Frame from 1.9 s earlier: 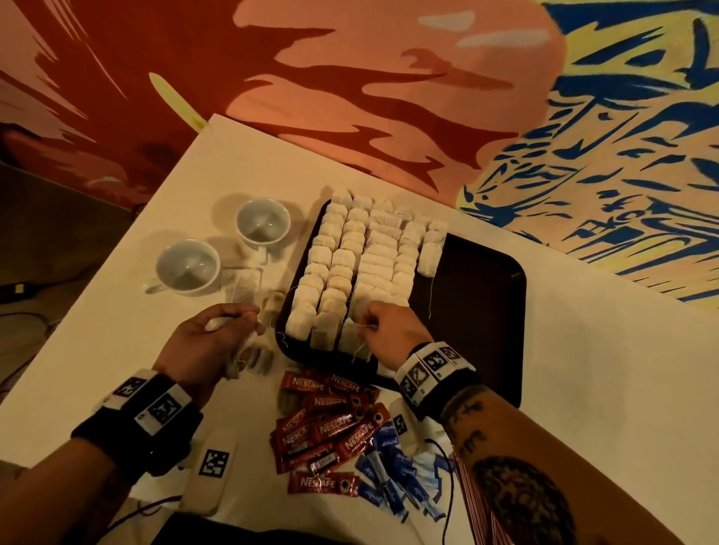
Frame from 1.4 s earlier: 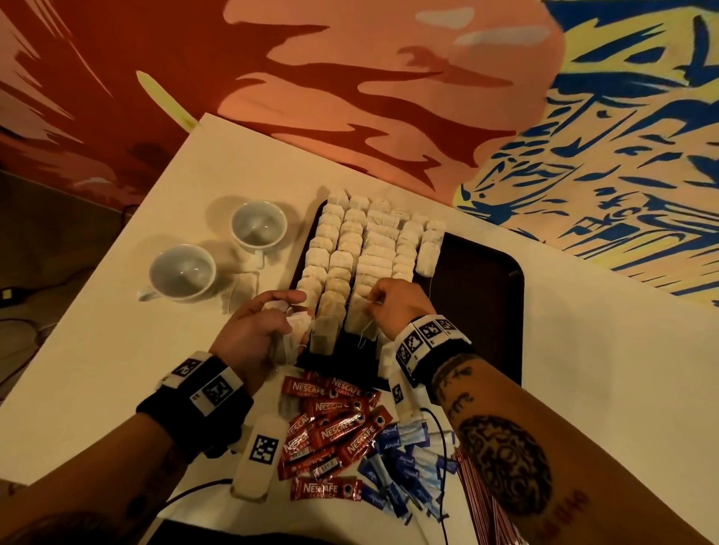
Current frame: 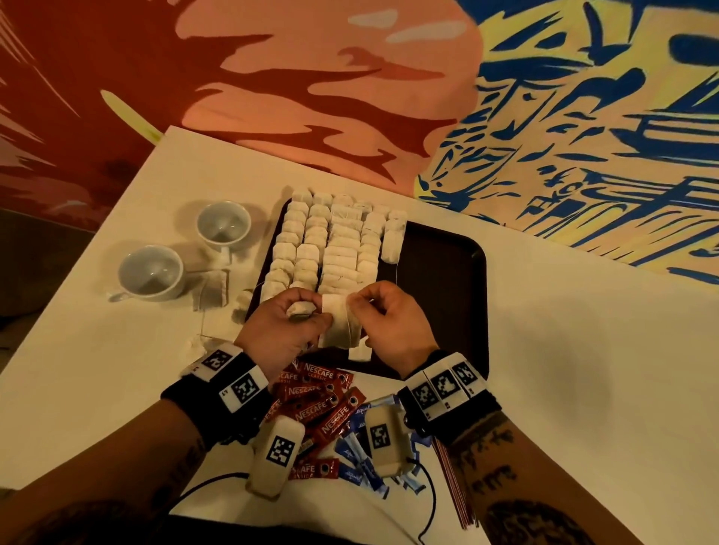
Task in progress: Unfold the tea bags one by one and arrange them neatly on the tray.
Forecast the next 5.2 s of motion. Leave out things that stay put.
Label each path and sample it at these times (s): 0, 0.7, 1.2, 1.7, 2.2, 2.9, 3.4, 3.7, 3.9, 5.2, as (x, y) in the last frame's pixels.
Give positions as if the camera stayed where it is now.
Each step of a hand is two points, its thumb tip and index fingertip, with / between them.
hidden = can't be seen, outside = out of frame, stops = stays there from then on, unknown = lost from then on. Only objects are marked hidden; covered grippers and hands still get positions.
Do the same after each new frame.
flat white tea bag: (335, 318) (321, 339) (325, 317) hidden hidden hidden hidden hidden hidden hidden
flat white tea bag: hidden (246, 310) (255, 297) (278, 292) (316, 310) (329, 328) (325, 342) (320, 331) (321, 326) hidden
small white tea bag: (300, 309) (224, 284) (226, 275) (244, 277) (281, 292) (288, 319) (214, 317) (218, 308) (222, 303) (370, 318)
left hand: (331, 317)/(325, 306) (251, 295)/(252, 273) (255, 279)/(256, 263) (279, 280)/(287, 257) (312, 292)/(321, 279) (317, 326)/(315, 309) (232, 294)/(244, 300) (224, 288)/(250, 292) (230, 283)/(253, 287) (363, 307)/(360, 280)
right hand: (348, 293)/(352, 297) (325, 328)/(322, 324) (324, 310)/(336, 305) (292, 291)/(297, 285) (331, 299)/(334, 310) (327, 321)/(325, 317) (328, 332)/(326, 328) (322, 322)/(324, 315) (323, 319)/(329, 313) (370, 312)/(367, 308)

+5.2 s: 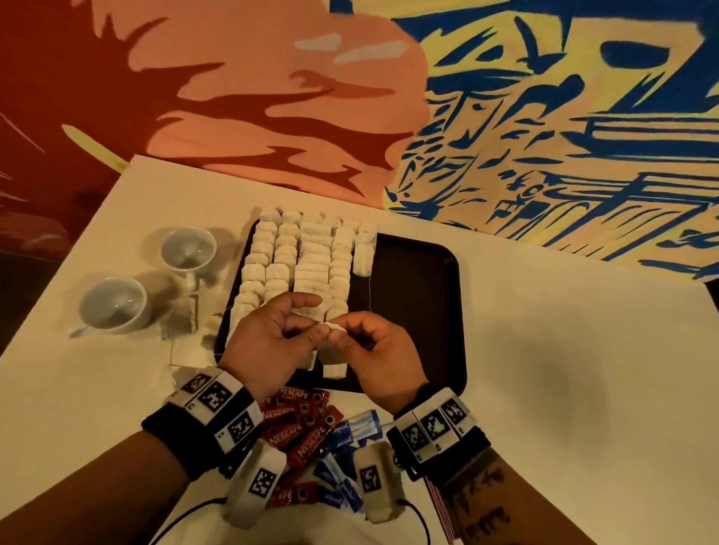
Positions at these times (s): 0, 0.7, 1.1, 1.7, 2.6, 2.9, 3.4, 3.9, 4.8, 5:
small white tea bag: (329, 337) (367, 307) (362, 278) stops
flat white tea bag: (180, 317) (180, 317) (180, 317) (180, 317) (203, 333) (298, 328) (319, 333) (366, 323) (298, 356) (300, 356)
left hand: (325, 325)/(322, 298) (284, 320)/(292, 310) (248, 332)/(260, 323) (202, 324)/(208, 313) (206, 336)/(216, 321) (284, 340)/(297, 314) (294, 340)/(299, 328) (174, 372)/(169, 354) (193, 404)/(192, 373) (187, 386)/(184, 385)
right hand: (333, 330)/(330, 326) (362, 292)/(366, 293) (359, 268)/(366, 266) (358, 269)/(364, 259) (360, 351)/(352, 341) (296, 332)/(296, 325) (336, 325)/(340, 328) (365, 309)/(364, 311) (295, 345)/(296, 334) (305, 338)/(311, 311)

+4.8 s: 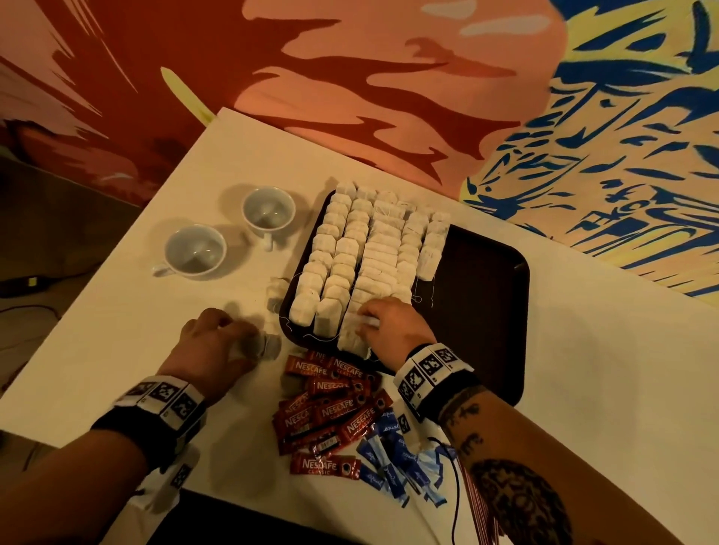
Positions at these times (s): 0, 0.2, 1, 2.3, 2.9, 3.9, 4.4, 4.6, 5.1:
small folded tea bag: (277, 293) (277, 293) (277, 293) (277, 293) (273, 297) (397, 349) (428, 344) (440, 334) (439, 352)
small folded tea bag: (265, 346) (265, 346) (264, 346) (217, 318) (266, 303) (377, 366) (367, 362) (373, 352) (358, 342)
left hand: (255, 361)/(256, 330) (251, 342)/(247, 340) (267, 351)/(257, 347) (243, 320)/(232, 322) (277, 304)/(274, 293) (396, 368)/(398, 344) (397, 389)/(402, 339) (393, 357)/(391, 348) (388, 350)/(365, 344)
right hand: (359, 323)/(358, 312) (372, 318)/(378, 292) (427, 358)/(430, 338) (432, 362)/(433, 338) (431, 365)/(426, 344) (400, 351)/(397, 348) (441, 336)/(423, 331) (454, 327)/(438, 316) (429, 349)/(438, 324)

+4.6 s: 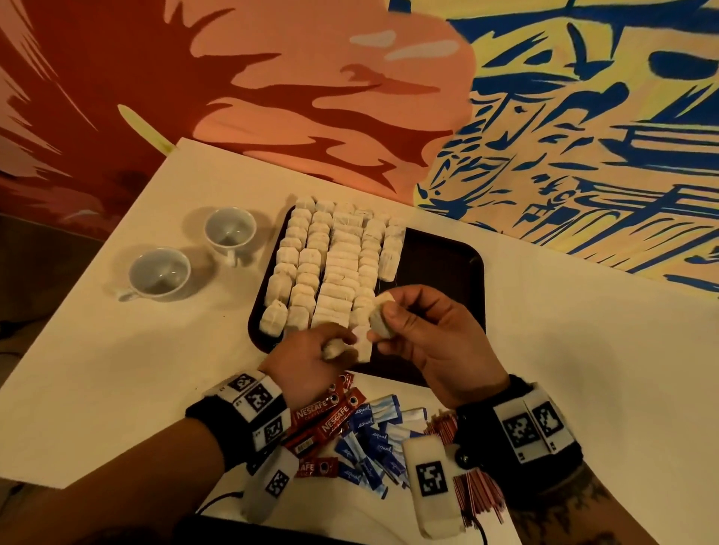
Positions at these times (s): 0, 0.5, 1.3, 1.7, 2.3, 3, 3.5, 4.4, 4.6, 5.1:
small folded tea bag: (382, 318) (394, 340) (391, 304) (385, 283) (387, 276) (387, 276) hidden hidden hidden hidden
small white tea bag: hidden hidden (330, 301) (322, 294) (357, 293) (388, 319) (386, 295) (389, 282) stops
small white tea bag: hidden hidden hidden hidden hidden hidden hidden (339, 327) (371, 309) (382, 309)
small folded tea bag: (335, 348) (323, 343) (306, 298) (296, 290) (330, 287) (292, 294) (276, 291) hidden hidden (346, 316)
left hand: (355, 352)/(353, 344) (352, 348)/(333, 345) (328, 293)/(328, 289) (317, 288)/(319, 285) (351, 290)/(344, 274) (314, 289)/(314, 295) (296, 289)/(299, 290) (347, 284)/(371, 291) (364, 287)/(372, 328) (376, 329)/(370, 323)
right hand: (392, 310)/(381, 303) (384, 339)/(391, 314) (391, 296)/(389, 295) (386, 278)/(389, 274) (378, 256)/(380, 252) (388, 305)/(388, 307) (387, 286)/(391, 285) (341, 312)/(348, 296) (358, 319)/(366, 316) (371, 312)/(372, 307)

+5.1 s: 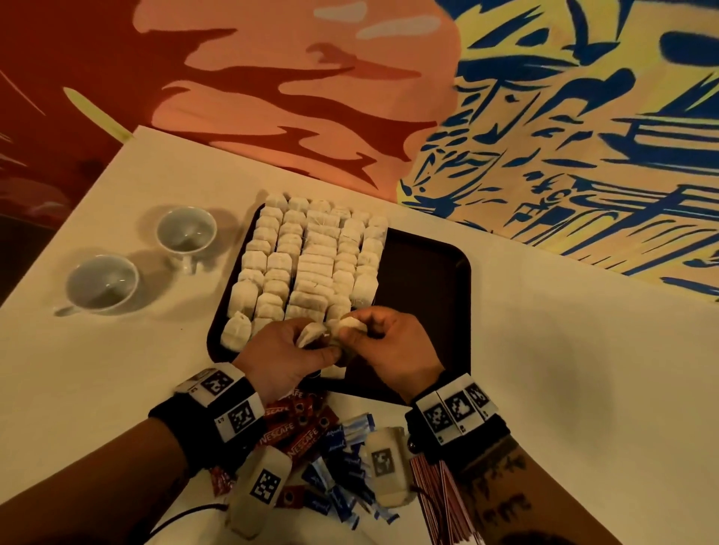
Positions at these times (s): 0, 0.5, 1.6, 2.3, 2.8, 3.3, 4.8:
small white tea bag: (349, 329) (360, 331) (362, 306) (362, 306) hidden hidden hidden
small white tea bag: hidden hidden (322, 325) (366, 346) (358, 323) hidden hidden
small folded tea bag: (311, 334) (261, 316) hidden (292, 319) (283, 314) (313, 330) (359, 338)
left hand: (344, 349)/(339, 341) (280, 301)/(282, 332) (303, 290)/(327, 299) (311, 319)/(315, 323) (293, 313)/(295, 310) (325, 345)/(317, 319) (264, 353)/(273, 348)
right hand: (340, 329)/(341, 324) (361, 323)/(360, 321) (321, 328)/(320, 329) (368, 337)/(366, 336) (356, 308)/(361, 307) (323, 324)/(325, 314) (353, 326)/(360, 324)

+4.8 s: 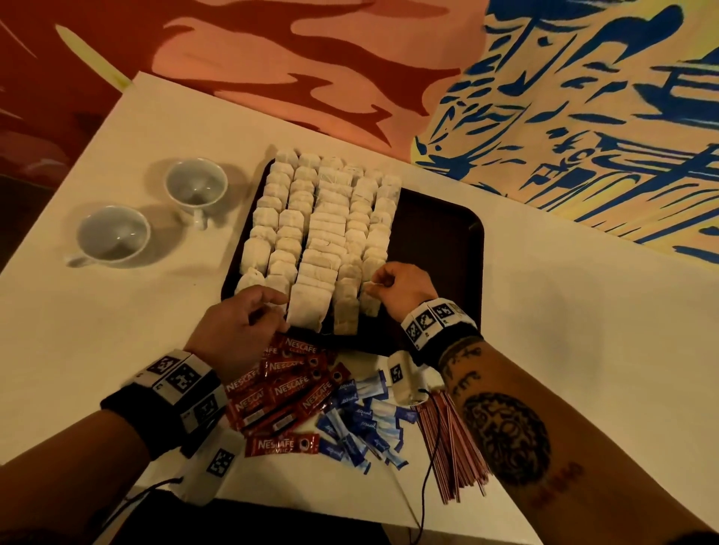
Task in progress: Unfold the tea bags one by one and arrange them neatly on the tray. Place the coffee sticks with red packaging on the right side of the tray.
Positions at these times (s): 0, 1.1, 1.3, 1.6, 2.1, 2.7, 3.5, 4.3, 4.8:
bunch of red coffee sticks: (283, 388) (292, 385) (283, 368) (268, 365) (227, 381) (246, 331) (372, 264) (312, 242) (314, 244)
red Nescafe coffee stick: hidden hidden hidden hidden hidden (285, 308) (402, 255) (410, 235) (403, 234)
red Nescafe coffee stick: (283, 444) (281, 450) (284, 460) (284, 460) (284, 460) (284, 460) hidden hidden hidden
left hand: (280, 308)/(289, 302) (292, 415)/(294, 358) (275, 378)/(281, 346) (239, 368)/(262, 336) (216, 387)/(250, 327) (266, 347)/(280, 313) (392, 269)/(383, 263) (333, 244)/(329, 245) (335, 248)/(329, 249)
right hand: (366, 286)/(372, 284) (387, 337)/(388, 331) (390, 337)/(390, 327) (395, 336)/(392, 326) (394, 337)/(392, 325) (326, 320)/(331, 300) (402, 258)/(405, 254) (421, 256)/(412, 243) (402, 229)/(417, 217)

